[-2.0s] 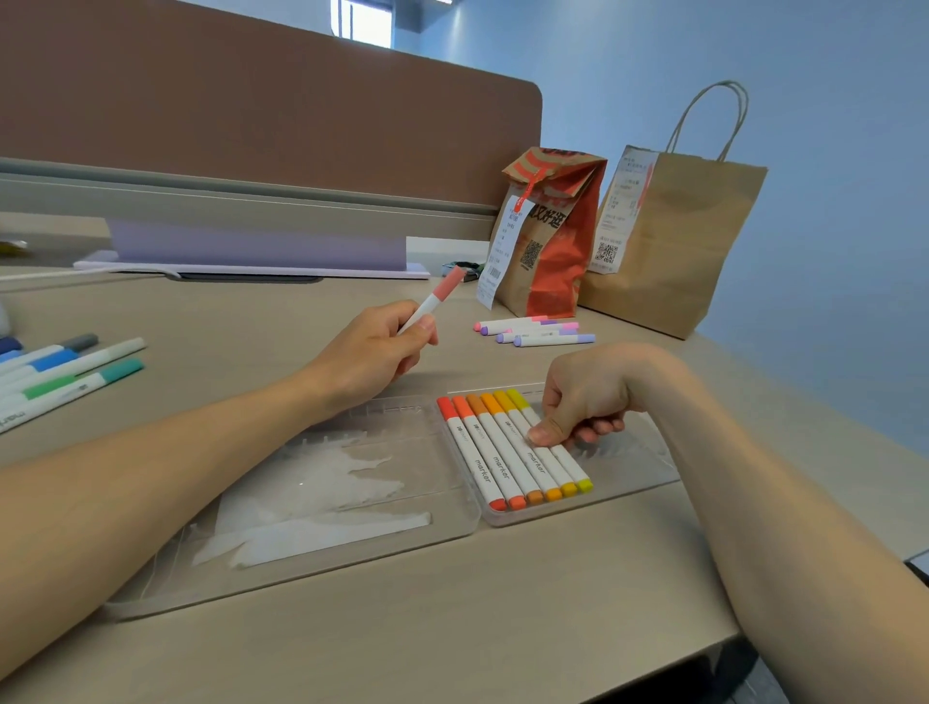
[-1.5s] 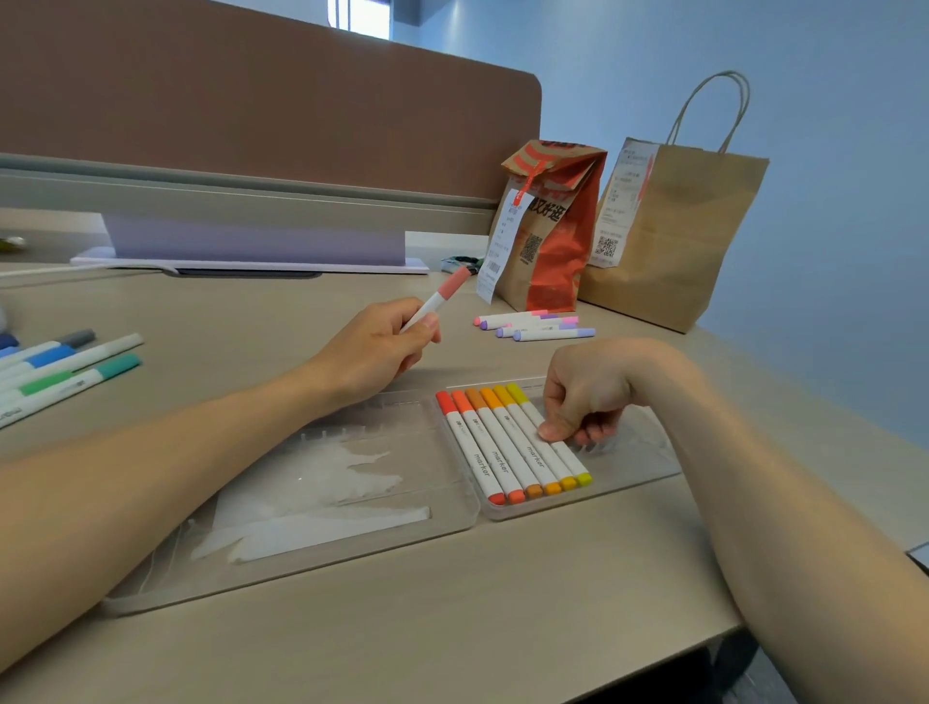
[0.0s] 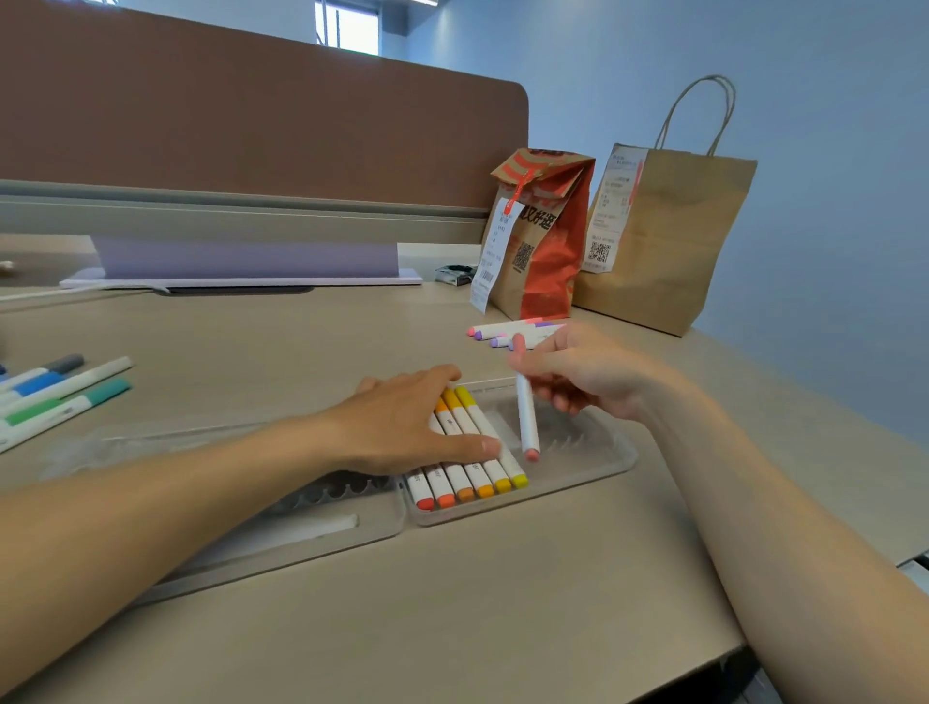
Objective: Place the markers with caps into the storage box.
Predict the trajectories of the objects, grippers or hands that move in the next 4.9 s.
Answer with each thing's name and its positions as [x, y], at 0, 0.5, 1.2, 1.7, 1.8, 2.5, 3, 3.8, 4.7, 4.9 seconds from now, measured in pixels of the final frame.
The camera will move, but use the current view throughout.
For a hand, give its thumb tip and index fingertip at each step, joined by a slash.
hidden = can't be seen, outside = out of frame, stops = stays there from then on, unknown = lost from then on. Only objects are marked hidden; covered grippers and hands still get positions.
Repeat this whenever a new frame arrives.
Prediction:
salmon-capped marker: [525, 402] [510, 434] [507, 435] [511, 442] stops
purple-capped marker: [505, 332] [505, 332] [505, 332] [505, 332] [505, 332] [531, 327] [518, 337] [509, 327] [506, 374] [505, 393]
pale periwinkle-capped marker: [539, 345] [539, 345] [539, 345] [539, 345] [539, 345] [553, 328] [557, 336] [566, 344] [570, 312] [575, 327]
left hand: [500, 441]/[464, 375] [500, 444]/[466, 383] [499, 445]/[467, 390] [497, 427]/[479, 366] [501, 396]/[478, 355] [523, 330]/[505, 337] [521, 343]/[493, 340] [511, 330]/[508, 322] [522, 349]/[504, 318] [518, 361]/[500, 342]
right hand: [500, 356]/[530, 387] [468, 388]/[515, 419] [487, 426]/[514, 432] [531, 342]/[558, 350] [545, 336]/[564, 344] [561, 348]/[559, 339] [560, 357]/[558, 347] [575, 363]/[573, 361] [581, 286]/[573, 304] [575, 295]/[571, 304]

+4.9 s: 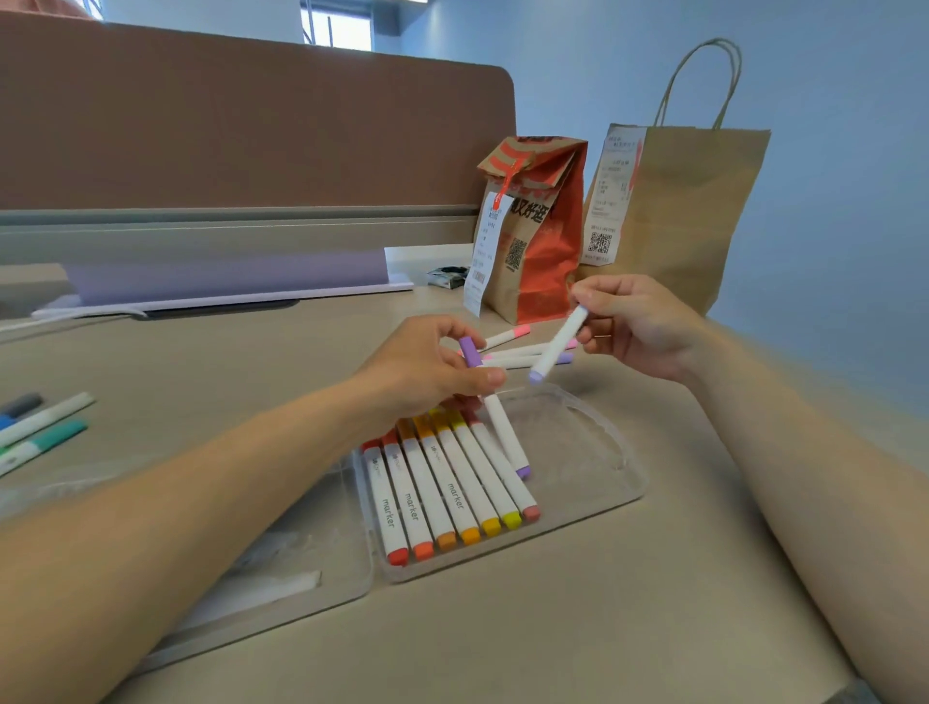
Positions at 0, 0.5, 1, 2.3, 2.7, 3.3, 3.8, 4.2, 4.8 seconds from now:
purple-capped marker: [496, 411] [499, 417] [509, 427] [526, 459] stops
pale periwinkle-capped marker: [560, 341] [548, 418] [542, 441] [541, 456] stops
lilac-capped marker: [525, 361] [525, 361] [525, 361] [525, 361] [525, 361] [525, 361] [525, 361] [522, 361] [528, 319]
left hand: [508, 375]/[489, 353] [510, 361]/[492, 364] [522, 377]/[494, 367] [523, 426]/[495, 390] [526, 433]/[490, 397] [527, 439]/[491, 408] stops
right hand: [570, 295]/[566, 305] [509, 354]/[507, 351] [515, 393]/[499, 381] [506, 423]/[497, 394] [515, 436]/[541, 405] [515, 438]/[551, 410] [525, 453]/[558, 416] [565, 364]/[564, 350] [578, 317]/[571, 321]

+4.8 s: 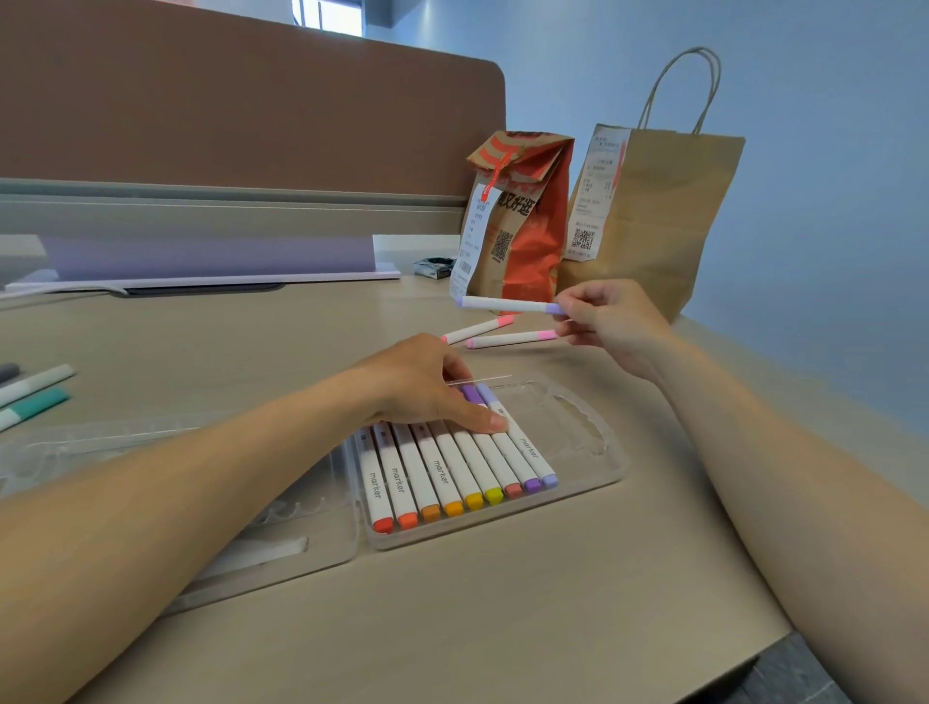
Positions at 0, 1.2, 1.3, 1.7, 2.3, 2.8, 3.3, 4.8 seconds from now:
lilac-capped marker: [512, 306] [545, 411] [541, 414] [535, 428] [533, 429] [537, 436] stops
hot pink-capped marker: [478, 329] [478, 329] [478, 329] [478, 329] [478, 329] [478, 329] [484, 326] [504, 318]
light pink-capped marker: [512, 338] [512, 338] [512, 338] [512, 338] [512, 338] [512, 338] [533, 331] [562, 344]
left hand: [505, 414]/[478, 394] [506, 413]/[477, 392] [506, 413]/[477, 392] [506, 414]/[476, 391] [506, 414]/[476, 384] [503, 392]/[470, 368] [505, 337]/[465, 332] [534, 338]/[511, 258]
right hand: [560, 306]/[553, 309] [512, 344]/[509, 357] [507, 349]/[503, 360] [492, 363]/[488, 364] [517, 421]/[545, 396] [524, 348]/[559, 340] [560, 348]/[560, 329] [544, 333]/[526, 298]

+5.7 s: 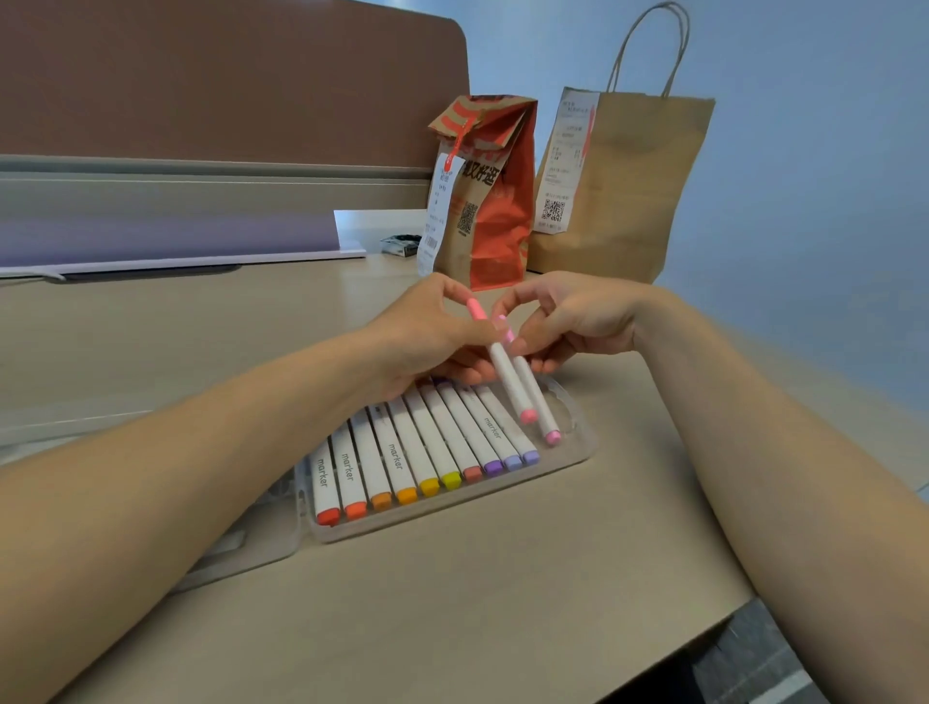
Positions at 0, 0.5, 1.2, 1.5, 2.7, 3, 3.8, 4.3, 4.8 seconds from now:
hot pink-capped marker: [502, 361] [519, 405] [518, 409] [517, 411] [514, 409] [514, 409] hidden hidden hidden
light pink-capped marker: [530, 383] [531, 392] [533, 403] [533, 405] [528, 407] [528, 407] hidden hidden hidden
left hand: [512, 328]/[482, 305] [528, 376]/[498, 351] [522, 394]/[477, 366] [523, 397]/[477, 367] [331, 345]/[313, 313] [17, 342]/outside outside outside outside
right hand: [514, 354]/[491, 327] [513, 366]/[492, 343] [519, 390]/[519, 364] [517, 389]/[529, 363] [467, 339]/[496, 343] [296, 338]/[329, 345] outside outside outside

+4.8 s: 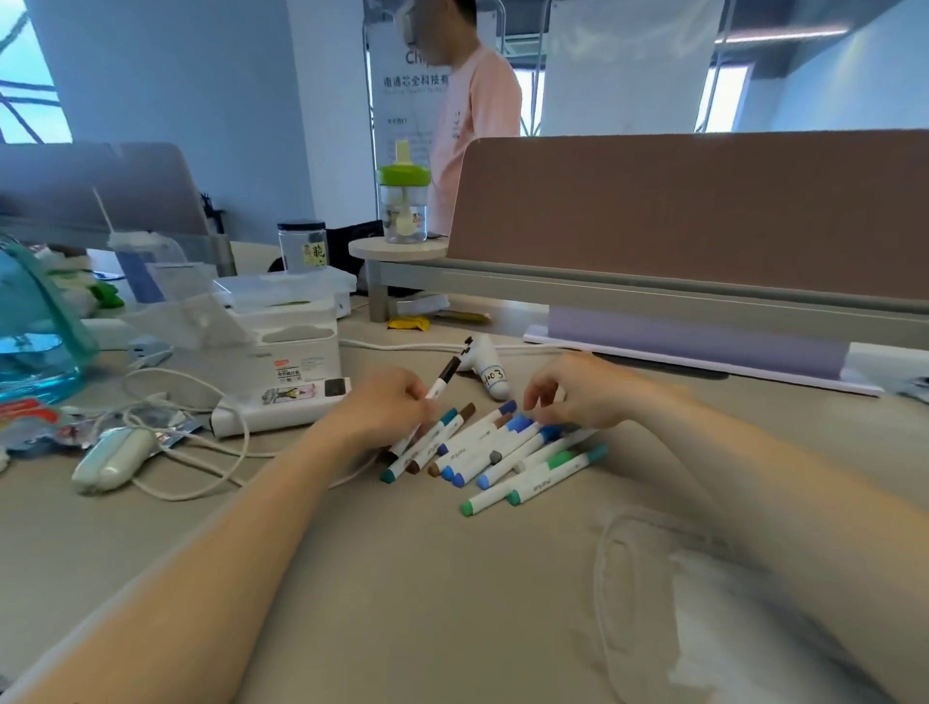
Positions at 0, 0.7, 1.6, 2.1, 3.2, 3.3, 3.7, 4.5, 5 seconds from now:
black-capped marker: [434, 392] [458, 390] [650, 523] [645, 582] [650, 600] stops
gray-capped marker: [528, 434] [552, 404] [779, 612] [702, 607] [678, 615] stops
left hand: [437, 402]/[433, 413] [468, 379]/[472, 387] [672, 521]/[659, 438] [690, 579]/[662, 486] [689, 605]/[661, 495] [691, 606]/[662, 497] [691, 613]/[659, 506] [562, 449]/[553, 452] [558, 459]/[518, 462]
right hand: [532, 414]/[521, 407] [588, 407]/[582, 406] [765, 532]/[787, 532] [680, 530]/[679, 529] [667, 565]/[654, 517] [669, 567]/[658, 518] [655, 569]/[663, 526] [665, 533]/[676, 530] [665, 530]/[677, 535]

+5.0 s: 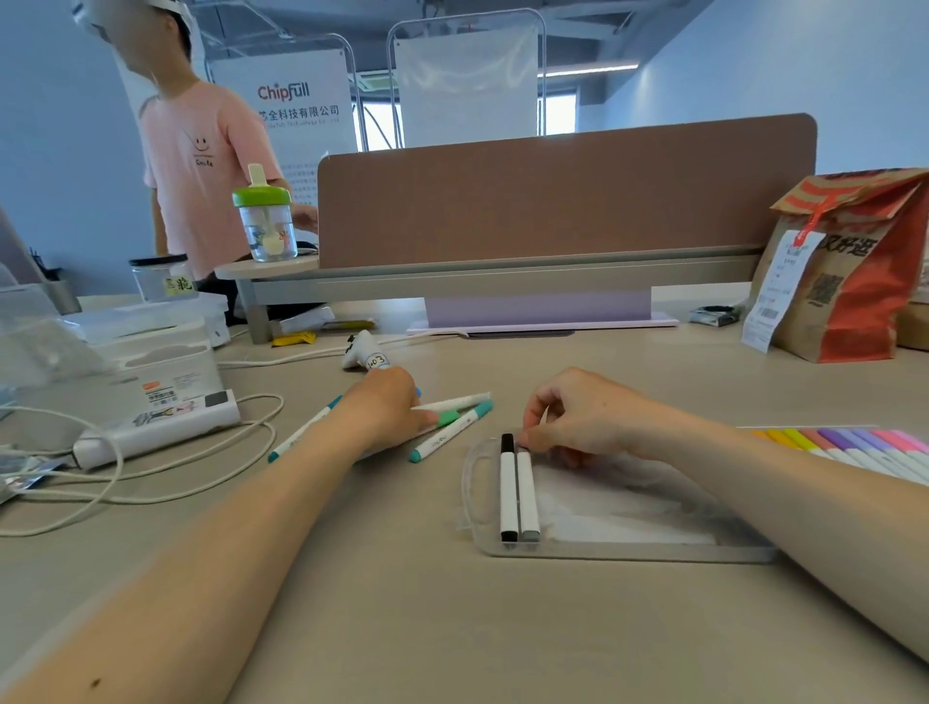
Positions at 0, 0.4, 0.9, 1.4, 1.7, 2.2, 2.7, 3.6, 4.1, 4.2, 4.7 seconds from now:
white-capped marker: [440, 406] [487, 351] [540, 369] [544, 468] [543, 475] [543, 478] [545, 484] stops
brown-capped marker: [331, 419] [331, 419] [331, 419] [331, 419] [331, 419] [331, 419] [331, 419] [349, 420] [343, 418] [344, 414] [483, 409]
left hand: [436, 412]/[403, 423] [480, 363]/[473, 391] [536, 400]/[519, 420] [530, 497]/[527, 426] [538, 491]/[525, 421] [565, 494]/[551, 415] [562, 502]/[553, 430] [368, 420]/[353, 421] [353, 420]/[355, 403] [357, 416]/[360, 391] [490, 417]/[491, 365]
right hand: [518, 437]/[528, 440] [533, 349]/[534, 338] [543, 351]/[541, 336] [525, 430]/[530, 402] [521, 441]/[531, 411] [523, 446]/[540, 426] [531, 460]/[548, 439] [512, 440]/[529, 444] [512, 440]/[529, 444] [514, 438]/[527, 443] [531, 383]/[536, 401]

